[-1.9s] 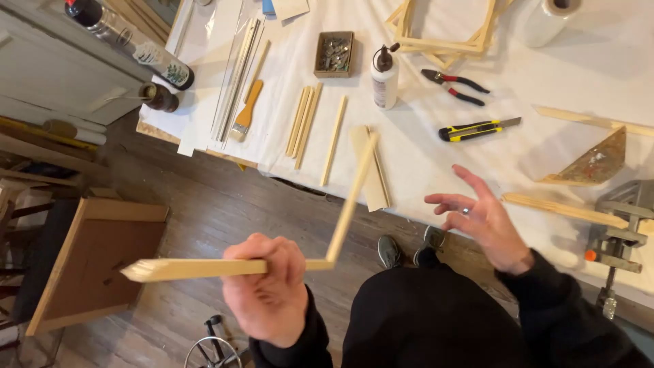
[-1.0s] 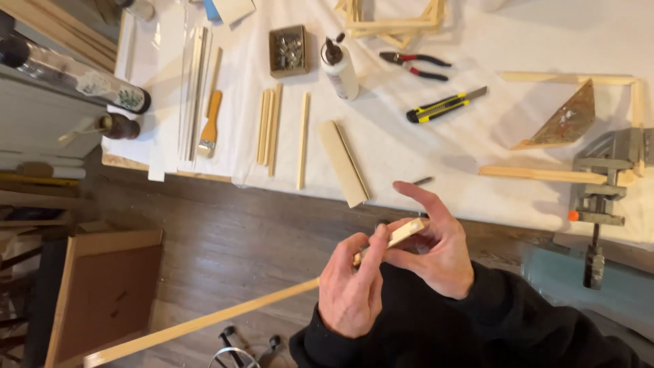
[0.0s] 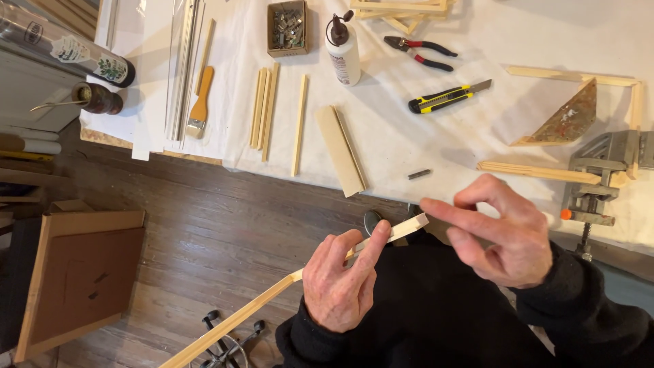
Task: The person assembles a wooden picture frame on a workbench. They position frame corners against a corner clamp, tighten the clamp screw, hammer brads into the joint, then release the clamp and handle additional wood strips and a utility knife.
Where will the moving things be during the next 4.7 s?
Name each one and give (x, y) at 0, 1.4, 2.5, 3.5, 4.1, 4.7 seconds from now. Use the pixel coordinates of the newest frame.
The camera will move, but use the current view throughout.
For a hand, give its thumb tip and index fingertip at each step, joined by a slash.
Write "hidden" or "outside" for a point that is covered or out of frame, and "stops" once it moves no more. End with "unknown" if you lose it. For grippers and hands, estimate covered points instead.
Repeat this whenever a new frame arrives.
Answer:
L-shaped wooden frame half: (294, 277) (353, 241) (463, 171) (498, 105) (482, 165) (482, 165)
paint-stained triangular block: (567, 120) (567, 120) (567, 120) (567, 120) (559, 131) (561, 133)
left hand: (366, 267)/(384, 223) (424, 258)/(445, 223) (489, 106)/(486, 99) (495, 131)/(495, 101) (525, 162)/(521, 135) (528, 165)/(524, 136)
right hand: (455, 223)/(432, 202) (596, 237)/(605, 205) (582, 267)/(563, 247) (574, 279)/(552, 266) (582, 158)/(559, 134) (577, 175)/(580, 147)

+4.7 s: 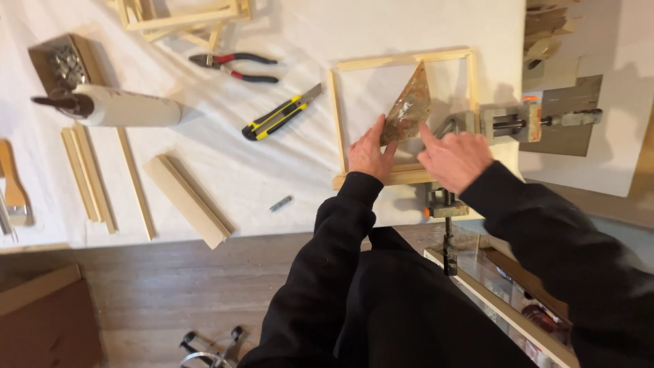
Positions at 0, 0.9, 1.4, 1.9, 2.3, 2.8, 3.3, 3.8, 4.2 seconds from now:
L-shaped wooden frame half: (342, 164) (342, 164) (342, 164) (342, 164) (342, 164) (347, 158) (345, 166) (354, 160) (358, 160)
L-shaped wooden frame half: (470, 52) (478, 50) (479, 47) (484, 45) (486, 44) (498, 45) stops
paint-stained triangular block: (409, 108) (459, 130) (465, 129) (464, 129) (463, 130) (478, 132) (467, 139) (471, 135) (469, 133)
thick wooden spacer strip: (404, 177) (404, 177) (404, 177) (404, 177) (404, 177) (399, 179) (394, 179) (401, 177) (429, 174)
left hand: (393, 145)/(381, 115) (420, 156)/(420, 134) (424, 155)/(421, 135) (420, 155)/(416, 137) (423, 156)/(416, 137) (378, 182)/(397, 161) (377, 187)/(394, 164) (379, 185)/(387, 168) (418, 187)/(443, 173)
right hand: (429, 154)/(426, 121) (480, 93)/(492, 71) (479, 87)/(491, 67) (484, 91)/(491, 69) (487, 92)/(491, 71) (488, 155)/(472, 78) (484, 153)/(460, 89) (479, 153)/(474, 83) (476, 150)/(475, 81)

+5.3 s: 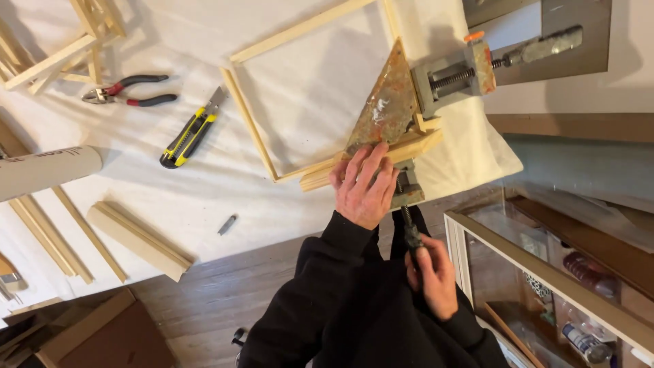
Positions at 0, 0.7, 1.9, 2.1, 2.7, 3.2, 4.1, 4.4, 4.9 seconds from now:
L-shaped wooden frame half: (382, 3) (382, 3) (382, 3) outside outside outside stops
paint-stained triangular block: (385, 107) (385, 108) (390, 113) (381, 113) (378, 106) (379, 105) (377, 108) (375, 110) (372, 110)
thick wooden spacer strip: (383, 157) (389, 157) (358, 171) (354, 174) (353, 166) stops
gray metal corner clamp: (429, 102) (426, 102) (429, 93) (429, 93) (429, 93) (429, 93) (421, 93) (417, 95) (415, 96)
left hand: (395, 170)/(390, 160) (393, 171)/(388, 163) (416, 165)/(425, 132) (412, 158)/(413, 121) (408, 147)/(414, 112) (407, 149)/(413, 113) stops
right hand: (419, 252)/(414, 240) (419, 248)/(410, 238) (438, 32)/outside outside outside (528, 77)/(529, 29) (534, 66)/(524, 41) (528, 45)/(517, 46) (511, 76)/(517, 64)

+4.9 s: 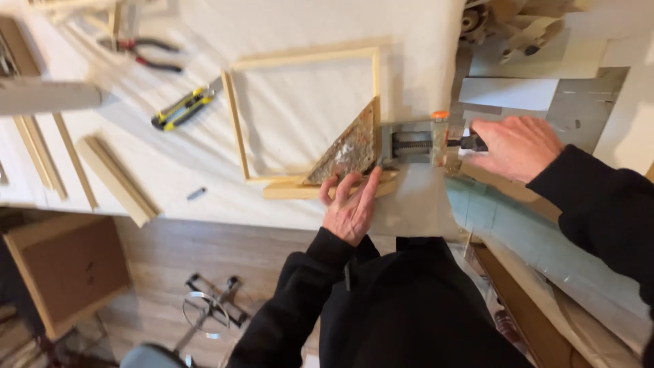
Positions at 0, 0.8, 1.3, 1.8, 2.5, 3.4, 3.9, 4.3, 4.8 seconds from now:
L-shaped wooden frame half: (247, 180) (247, 180) (247, 180) (247, 180) (249, 130) stops
paint-stained triangular block: (349, 150) (362, 138) stops
thick wooden spacer strip: (317, 190) (308, 187) (308, 186) (342, 184) (326, 179) stops
gray metal corner clamp: (399, 143) (415, 137) stops
left hand: (368, 196)/(376, 168) (366, 199)/(386, 176) (368, 195)/(389, 177) (311, 185)/(322, 161) (290, 163)/(310, 150) stops
right hand: (481, 157)/(490, 147) (360, 262)/(342, 272) (351, 265)/(359, 256) (333, 212)/(391, 188) (339, 199)/(379, 181) (337, 201)/(374, 179) (369, 196)/(396, 186) (413, 181)/(424, 186) (394, 188)/(411, 186)

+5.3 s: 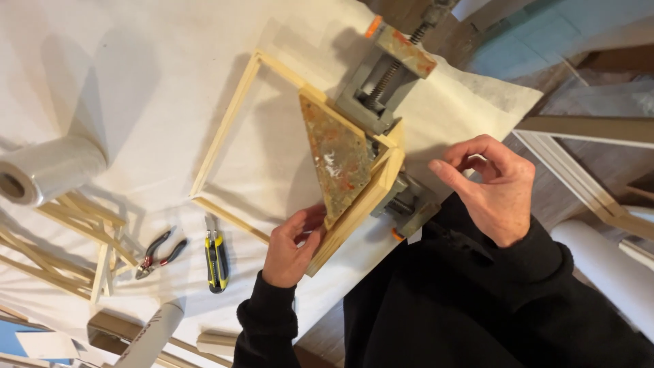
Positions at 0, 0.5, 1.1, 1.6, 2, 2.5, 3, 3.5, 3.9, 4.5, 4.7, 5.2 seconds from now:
L-shaped wooden frame half: (267, 240) (259, 239) (263, 243) (262, 243) (263, 241) (260, 239) (263, 243) (263, 242) (263, 242) (266, 239) (303, 276) (303, 276)
thick wooden spacer strip: (357, 213) (346, 218) (349, 214) (349, 214) (350, 213) (350, 215) (351, 215) (352, 214) (353, 214) (354, 213) (353, 227) (353, 227)
gray metal corner clamp: (368, 102) (368, 102) (368, 102) (368, 102) (368, 102) (368, 102) (366, 108) (371, 104) (375, 105) (376, 103) (373, 104) (402, 102)
left hand: (319, 232)/(323, 206) (312, 236)/(314, 211) (312, 234)/(317, 207) (313, 233)/(317, 207) (314, 230)/(317, 206) (313, 233)/(316, 207) (312, 233)/(315, 208) (313, 233)/(315, 208) (312, 233)/(314, 208) (313, 231)/(317, 206) (307, 232)/(303, 211) (491, 247)/(498, 253)
right hand: (437, 167)/(451, 154) (426, 168)/(432, 151) (393, 180)/(411, 151) (390, 178)/(408, 149) (392, 180)/(410, 150) (402, 184)/(414, 147) (443, 269)/(455, 238) (459, 239)/(439, 244) (463, 241)/(447, 241) (465, 239)/(442, 247) (488, 222)/(466, 216) (477, 43)/(485, 2)

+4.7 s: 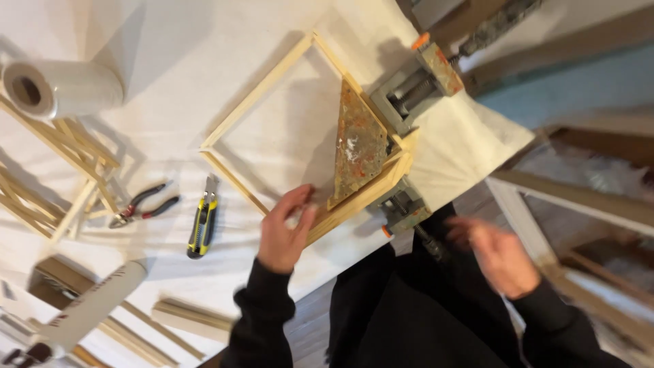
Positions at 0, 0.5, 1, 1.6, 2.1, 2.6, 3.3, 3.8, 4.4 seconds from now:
gray metal corner clamp: (399, 104) (418, 113) (412, 118) (403, 134) (397, 154) (383, 170) (381, 165) (358, 190) (358, 190)
small metal strip of brads: (278, 304) (278, 304) (278, 304) (278, 304) (278, 304) (278, 304) (278, 304) (280, 287) (329, 350)
left hand: (311, 210)/(311, 190) (470, 257)/(474, 264) (461, 236)/(466, 254) (455, 238)/(459, 246) (454, 236)/(464, 249) (444, 241)/(455, 260) (427, 245)/(431, 256) (288, 291)/(269, 291) (328, 349)/(330, 337)
right hand: (474, 230)/(454, 225) (492, 76)/(506, 43) (425, 167)/(458, 159) (417, 168)/(444, 163) (410, 172)/(442, 166) (450, 155)/(446, 136) (458, 89)/(453, 73) unknown

